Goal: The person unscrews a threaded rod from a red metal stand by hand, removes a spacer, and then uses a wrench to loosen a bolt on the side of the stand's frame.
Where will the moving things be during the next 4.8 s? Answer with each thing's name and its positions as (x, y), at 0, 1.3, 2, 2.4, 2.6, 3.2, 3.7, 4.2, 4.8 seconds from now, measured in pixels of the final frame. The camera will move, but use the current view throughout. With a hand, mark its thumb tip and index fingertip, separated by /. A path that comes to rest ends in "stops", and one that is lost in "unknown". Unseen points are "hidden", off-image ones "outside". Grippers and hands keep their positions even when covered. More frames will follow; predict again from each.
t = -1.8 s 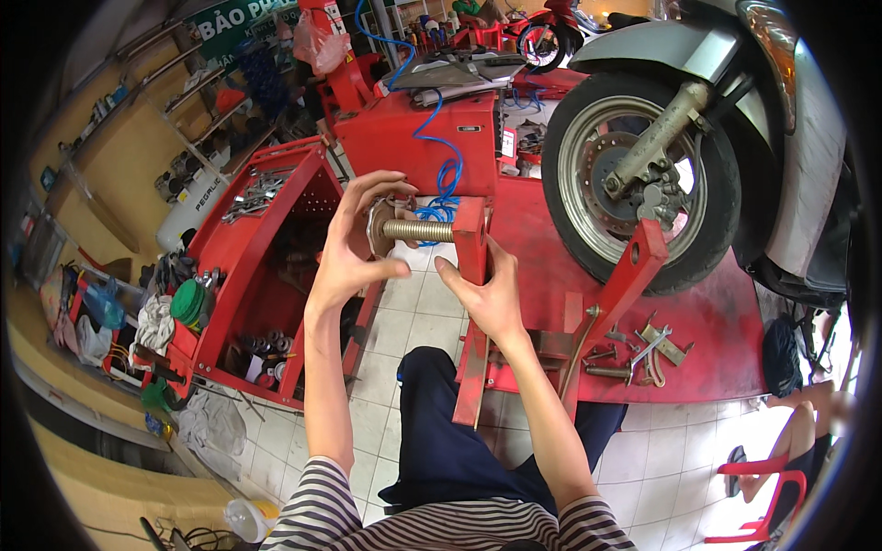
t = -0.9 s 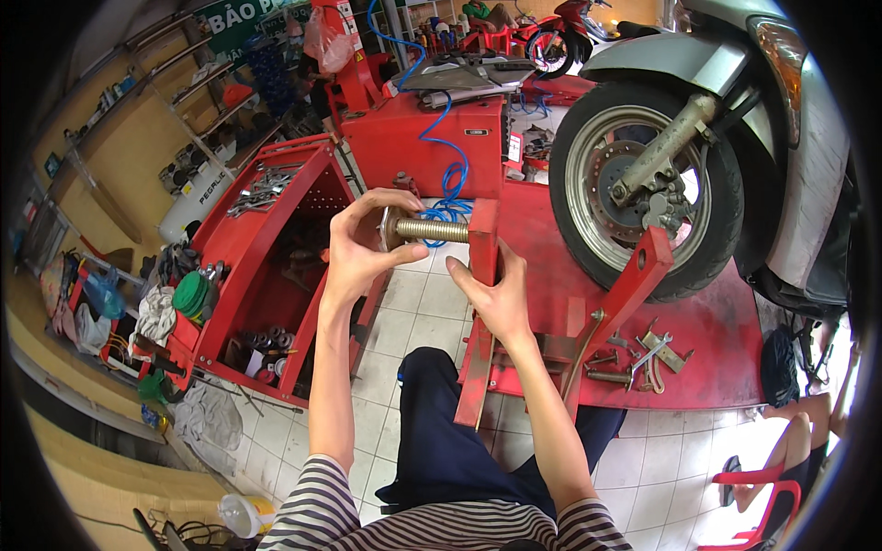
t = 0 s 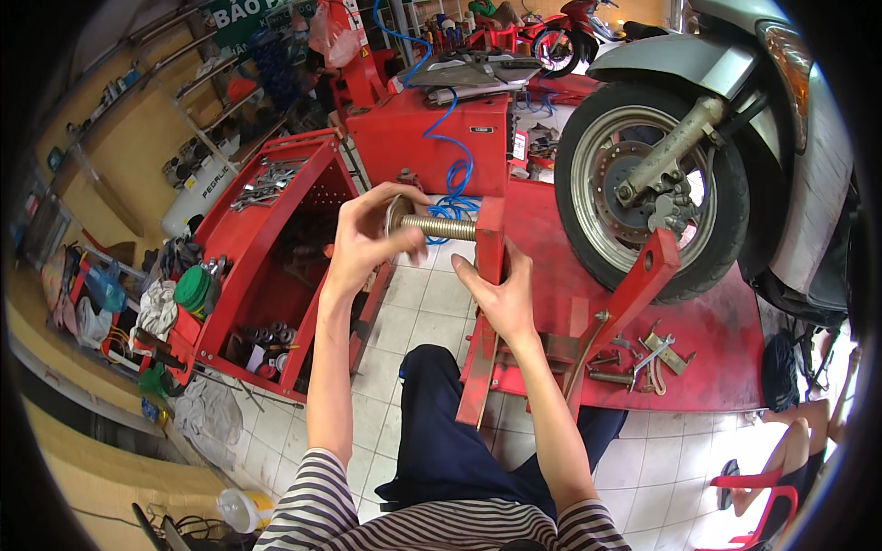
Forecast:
threaded metal rod with round knob: (430, 226) (421, 230) (387, 247) (493, 348) (563, 410) (665, 383) (647, 394) (644, 385) (644, 387)
left hand: (420, 217)/(426, 210) (394, 183)/(411, 225) (346, 240)/(389, 247) (436, 352)/(468, 326) (546, 418)/(516, 349) (460, 393)/(443, 376) (450, 393)/(437, 382) (459, 393)/(447, 383) (569, 447)/(567, 436)
right hand: (453, 258)/(478, 263) (454, 257)/(477, 262) (458, 269)/(482, 244) (474, 399)/(504, 325) (542, 424)/(557, 401) (665, 381)/(666, 382) (646, 396)/(650, 391) (647, 391)/(652, 378) (665, 375)/(673, 363)

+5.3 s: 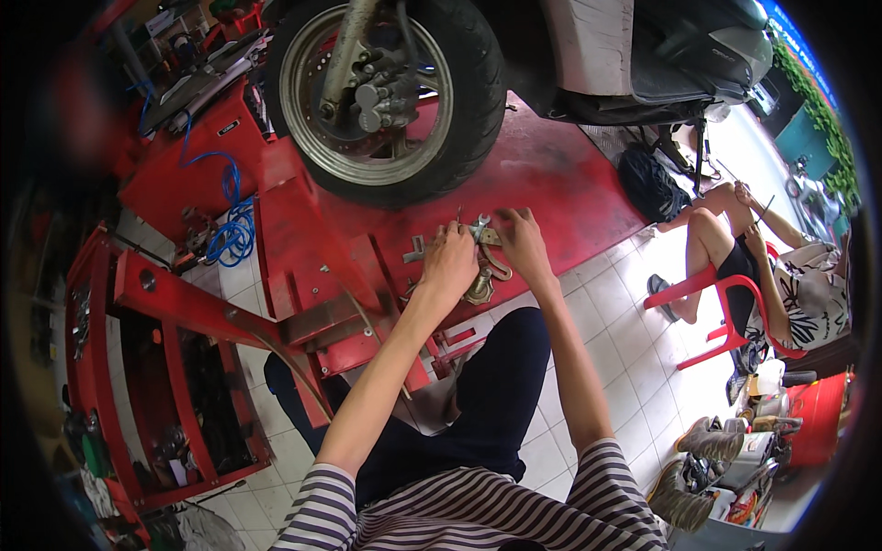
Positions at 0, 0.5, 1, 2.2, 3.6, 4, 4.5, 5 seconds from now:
silver combination wrench: (480, 227) (479, 236) (522, 221) (285, 316) (261, 327) (267, 316) (275, 315) (289, 294)
left hand: (474, 246)/(463, 232) (464, 254)/(460, 245) (493, 216)/(490, 210) (195, 320)/(201, 273) (163, 264)/(180, 232) (174, 243)/(189, 225) (172, 249)/(185, 226) (178, 249)/(188, 223)
right hand: (495, 225)/(498, 214) (487, 215)/(497, 215) (546, 216)/(540, 213) (293, 335)/(302, 370) (269, 335)/(287, 375) (272, 321)/(288, 361) (276, 322)/(281, 349) (289, 314)/(297, 303)

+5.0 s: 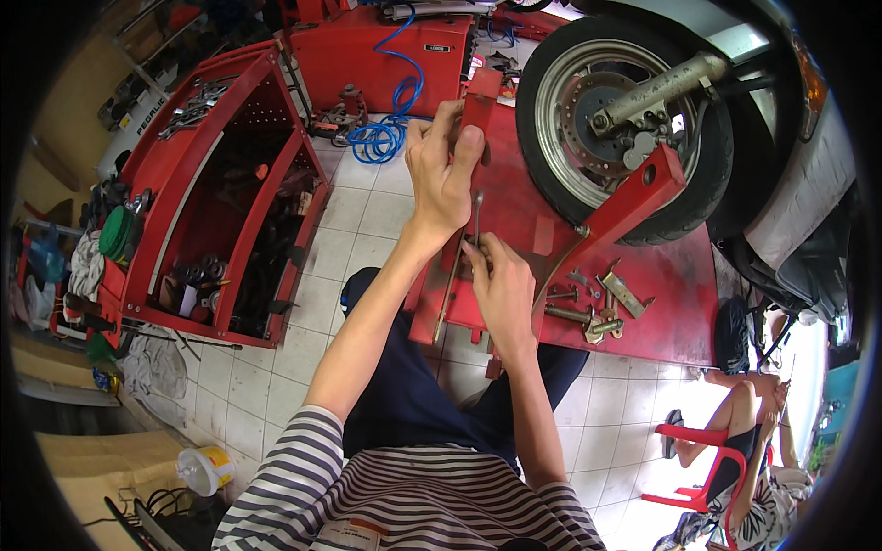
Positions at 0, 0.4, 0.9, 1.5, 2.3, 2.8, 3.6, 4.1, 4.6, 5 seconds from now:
silver combination wrench: (477, 231) (479, 230) (488, 244) (490, 232) (556, 209) (512, 184) (499, 164) (478, 247) (492, 241) (521, 253)
right hand: (471, 248)/(479, 244) (473, 246)/(482, 242) (477, 252)/(477, 257) (495, 239)/(491, 257) (527, 194)/(526, 212) (535, 151)/(524, 180) (514, 119)/(510, 148) (467, 287)/(457, 271) (475, 268)/(474, 260) (530, 266)/(544, 254)

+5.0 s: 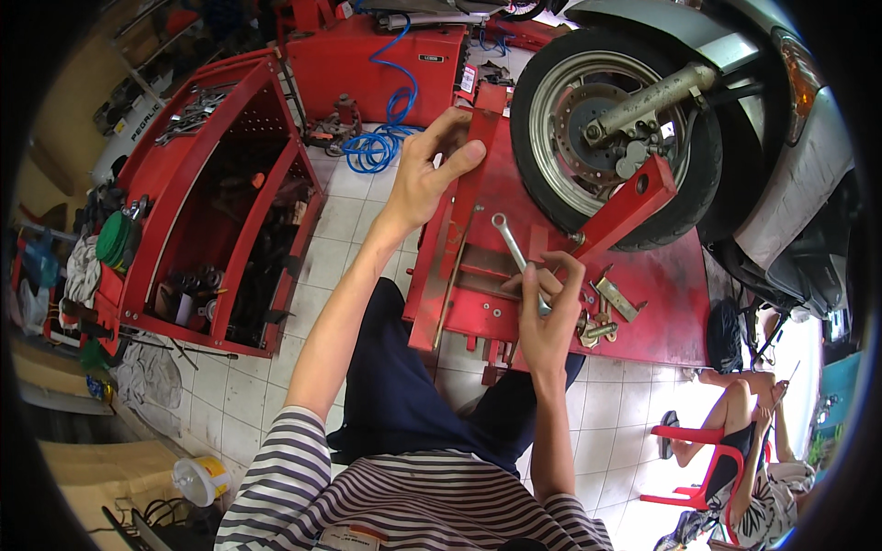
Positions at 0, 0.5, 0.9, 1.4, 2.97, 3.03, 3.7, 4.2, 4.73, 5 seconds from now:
silver combination wrench: (520, 260) (532, 260) (526, 215) (502, 178) (480, 243) (481, 243) (511, 290) (604, 299) (580, 293) (577, 302)
left hand: (484, 148)/(480, 129) (485, 149)/(481, 128) (485, 147)/(480, 128) (486, 149)/(484, 128) (485, 151)/(482, 131) (486, 150)/(482, 130) (483, 147)/(478, 128) (460, 134)/(460, 115) (461, 134)/(459, 114) (460, 142)/(458, 127)
right hand: (529, 273)/(542, 261) (517, 292)/(525, 262) (569, 190)/(539, 210) (529, 132)/(506, 163) (483, 296)/(463, 258) (478, 297)/(462, 261) (501, 314)/(511, 294) (604, 309)/(608, 301) (582, 298)/(588, 284) (595, 290)/(600, 279)

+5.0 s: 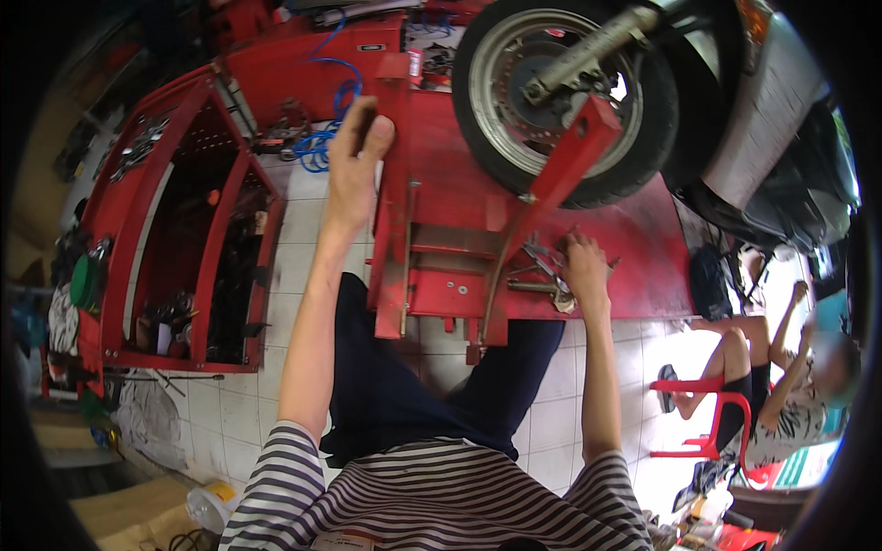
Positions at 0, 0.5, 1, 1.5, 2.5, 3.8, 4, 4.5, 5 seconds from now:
left hand: (379, 121)/(381, 107) (399, 199)/(387, 169) (401, 198)/(392, 171) stops
right hand: (561, 252)/(564, 240) (441, 196)/(440, 201) (426, 183)/(429, 176) (429, 179)/(432, 181) (422, 182)/(428, 181) (425, 190)/(428, 184) (423, 189)/(428, 183) (421, 190)/(427, 182) (425, 192)/(426, 176)

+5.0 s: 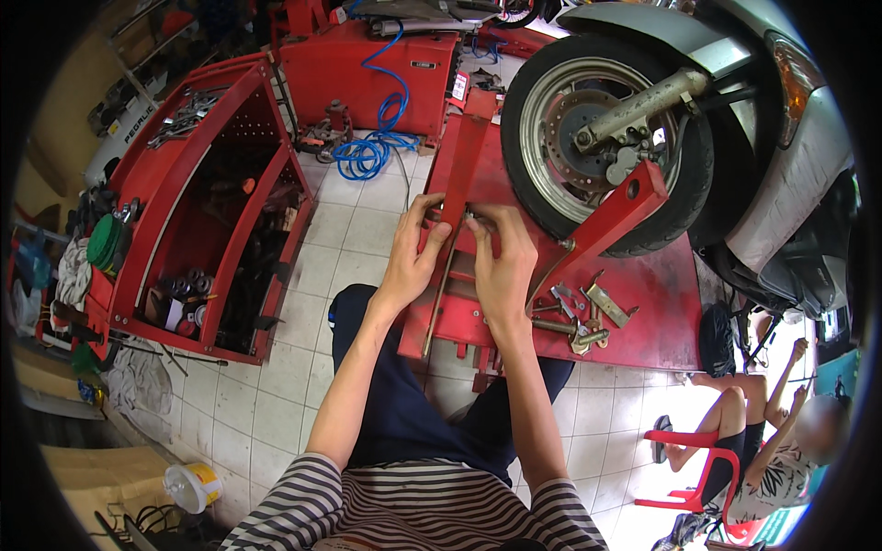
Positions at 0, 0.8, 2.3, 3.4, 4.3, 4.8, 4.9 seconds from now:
left hand: (451, 224)/(444, 198) (449, 224)/(444, 198) (449, 223)/(444, 199) (449, 224)/(444, 198) (424, 219)/(409, 190) (407, 215)/(391, 188) (408, 216)/(389, 189)
right hand: (475, 223)/(479, 207) (475, 215)/(480, 216) (477, 210)/(477, 219) (477, 214)/(480, 217) (568, 350)/(570, 347) stops

